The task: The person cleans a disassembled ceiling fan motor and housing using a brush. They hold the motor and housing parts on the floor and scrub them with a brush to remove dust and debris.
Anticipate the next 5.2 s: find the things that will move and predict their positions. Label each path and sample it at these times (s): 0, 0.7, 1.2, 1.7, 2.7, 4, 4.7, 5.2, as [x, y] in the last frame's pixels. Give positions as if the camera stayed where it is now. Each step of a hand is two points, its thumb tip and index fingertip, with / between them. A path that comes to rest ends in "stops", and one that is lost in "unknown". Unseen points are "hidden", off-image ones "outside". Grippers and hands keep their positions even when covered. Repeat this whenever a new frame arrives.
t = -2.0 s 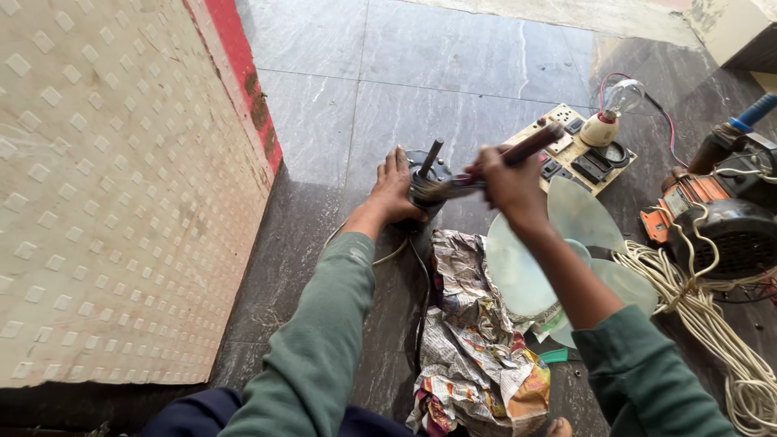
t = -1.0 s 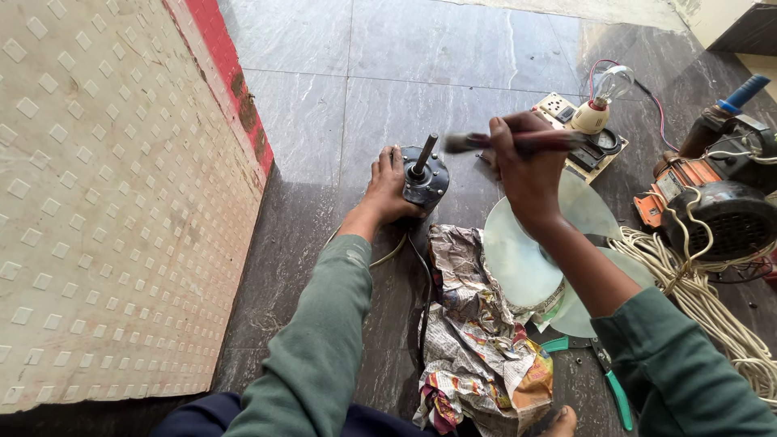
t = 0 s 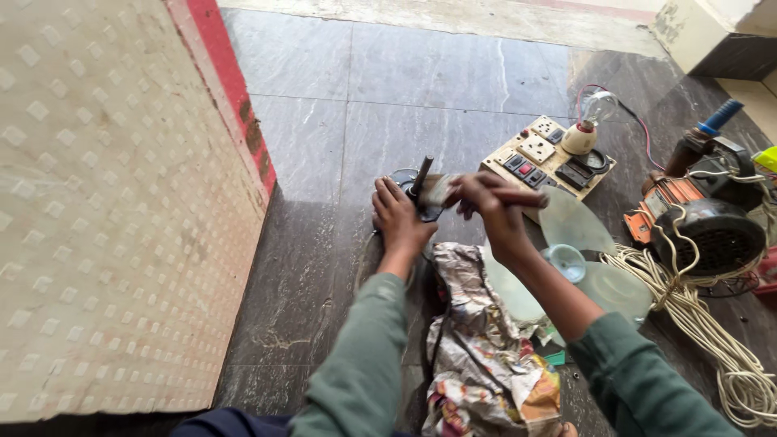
paintbrush with dark red handle: [476, 193] [475, 193] [459, 174] [447, 186] [455, 165] [467, 178] [457, 174] [485, 159]
left hand: [438, 226]/[383, 178] [415, 234]/[387, 157] [426, 235]/[383, 169] stops
right hand: [461, 188]/[448, 195] [475, 174]/[462, 185] [441, 168]/[454, 170] [438, 165]/[442, 170] [440, 164]/[450, 165] [457, 178]/[466, 171] [446, 173]/[444, 169] [473, 167]/[463, 161]

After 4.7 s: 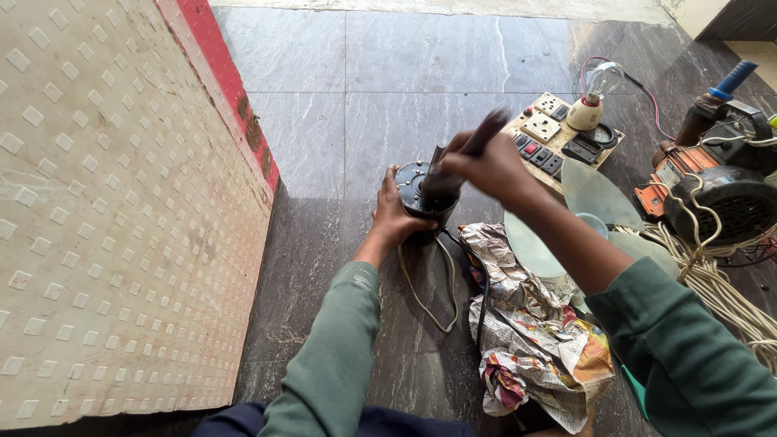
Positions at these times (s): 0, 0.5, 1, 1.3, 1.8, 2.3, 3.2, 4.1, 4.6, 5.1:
paintbrush with dark red handle: [461, 158] [489, 140] [459, 169] [485, 173] [467, 190] [444, 192] [408, 198] [466, 190] [458, 201] [409, 207]
black cylindrical motor with shaft: [425, 198] [426, 199] [423, 198] [424, 196] [425, 211] [401, 213] [383, 213] [393, 213] [384, 210] [360, 223]
left hand: [436, 231]/[390, 163] [437, 228]/[391, 160] [437, 227]/[388, 158] [438, 220]/[386, 156] [454, 130]/[418, 139] [397, 137]/[360, 156] [336, 148]/[339, 156] [345, 171]/[353, 156] [315, 183]/[316, 166] [295, 241]/[302, 233]
right hand: [450, 158]/[447, 154] [477, 149]/[467, 144] [444, 185]/[431, 175] [472, 183]/[462, 178] [457, 199]/[450, 199] [435, 207]/[425, 204] [403, 209]/[397, 204] [453, 193]/[447, 187] [450, 198]/[441, 194] [400, 214]/[396, 207]

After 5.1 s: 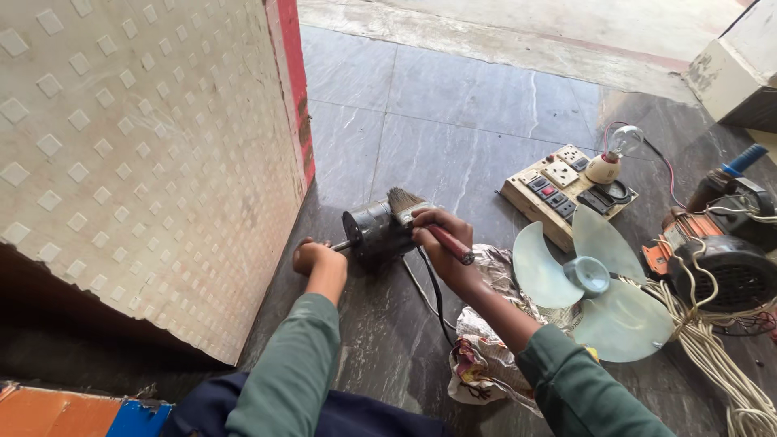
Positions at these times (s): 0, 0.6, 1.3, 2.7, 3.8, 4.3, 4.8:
paintbrush with dark red handle: [429, 225] [431, 239] [439, 218] [446, 230] [430, 217] [436, 219] [456, 210]
black cylindrical motor with shaft: [378, 234] [383, 235] [391, 218] [391, 221] [392, 220] [397, 220] [392, 226]
left hand: [316, 240]/[323, 233] [399, 239]/[386, 191] [410, 238]/[363, 182] [402, 242]/[379, 189] [398, 251]/[371, 186] [400, 251]/[375, 186] [394, 256]/[368, 204]
right hand: [419, 230]/[416, 223] [421, 242]/[419, 237] [431, 222]/[424, 214] [438, 241]/[432, 239] [422, 224]/[413, 223] [434, 226]/[426, 226] [445, 217]/[438, 202]

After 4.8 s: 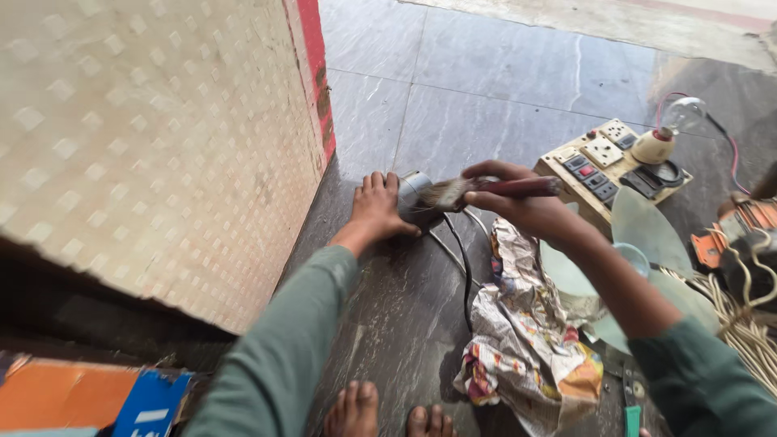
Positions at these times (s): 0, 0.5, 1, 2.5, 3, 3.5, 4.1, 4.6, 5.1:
paintbrush with dark red handle: [483, 191] [453, 208] [462, 181] [480, 171] [433, 189] [452, 183] [497, 187] [464, 192] [434, 203]
black cylindrical motor with shaft: [415, 204] [405, 219] [421, 217] [411, 228] [414, 230] [424, 222] [419, 214] [415, 199] [411, 193]
crumpled newspaper: [524, 340] [524, 340] [524, 340] [524, 340] [524, 340] [524, 340] [524, 337] [591, 240] [574, 199]
left hand: [417, 235]/[392, 181] [394, 250]/[389, 188] [409, 249]/[396, 188] [378, 251]/[383, 200] [380, 248]/[386, 204] [383, 242]/[393, 205] [385, 226]/[392, 179] [382, 204]/[380, 199] [375, 224]/[377, 204]
right hand: [471, 197]/[464, 181] [446, 222]/[438, 211] [456, 194]/[444, 187] [473, 175]/[465, 166] [435, 208]/[425, 197] [461, 201]/[457, 184] [490, 203]/[485, 197] [463, 200]/[452, 198] [428, 217]/[425, 215]

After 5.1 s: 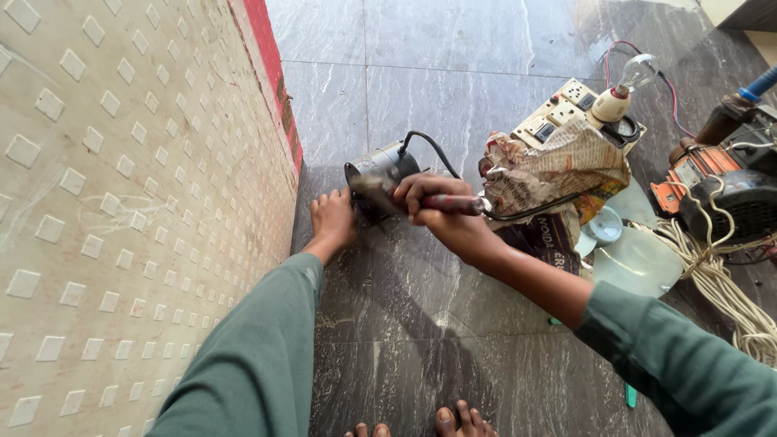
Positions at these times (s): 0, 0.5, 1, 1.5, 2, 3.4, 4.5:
paintbrush with dark red handle: [419, 200] [449, 185] [437, 212] [425, 163] [446, 140] [381, 281] outside
black cylindrical motor with shaft: [381, 180] [384, 180] [372, 168] [355, 164] [355, 165] [355, 166] hidden
crumpled newspaper: [555, 176] [552, 162] [502, 123] [400, 78] [343, 78] stops
left hand: [350, 218]/[348, 197] [386, 223]/[344, 171] [372, 191]/[337, 188] [360, 174]/[338, 207] [359, 180]/[333, 212] [358, 194]/[323, 189] outside/[662, 411]
right hand: [414, 215]/[413, 215] [450, 198]/[445, 196] [434, 224]/[436, 221] [417, 180]/[418, 178] [452, 151]/[446, 141] [389, 285]/[390, 289] outside

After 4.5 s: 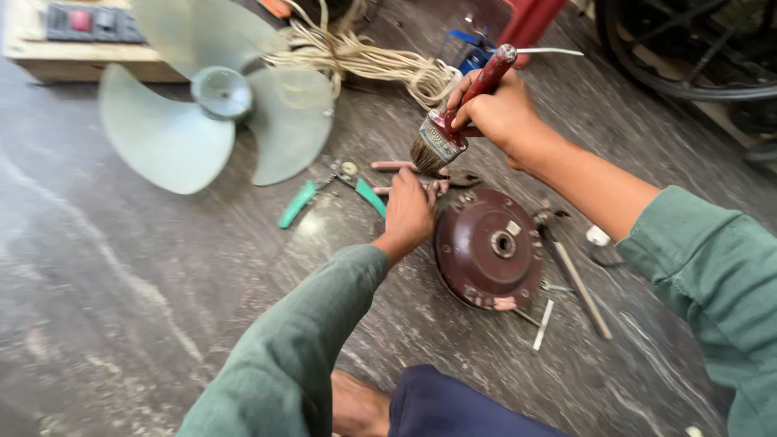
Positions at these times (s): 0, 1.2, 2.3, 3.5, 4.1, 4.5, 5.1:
paintbrush with dark red handle: [464, 112] [323, 95] [28, 177] [65, 267] [14, 172] outside [148, 27]
maroon fan housing cover: [490, 248] [326, 217] [46, 281] [100, 262] [82, 256] [96, 235] [166, 251]
fan housing base with metal interior: [467, 279] [299, 287] outside stops
left hand: [435, 182]/[411, 171] [260, 198]/[263, 226] outside [36, 290]/outside outside [144, 201]/[121, 199] [234, 263]/[230, 242]
right hand: [459, 121]/[456, 106] [312, 98]/[310, 92] outside/[6, 179] [63, 251]/[74, 266] [32, 157]/[28, 169] [327, 364]/[315, 357] outside/[113, 14]

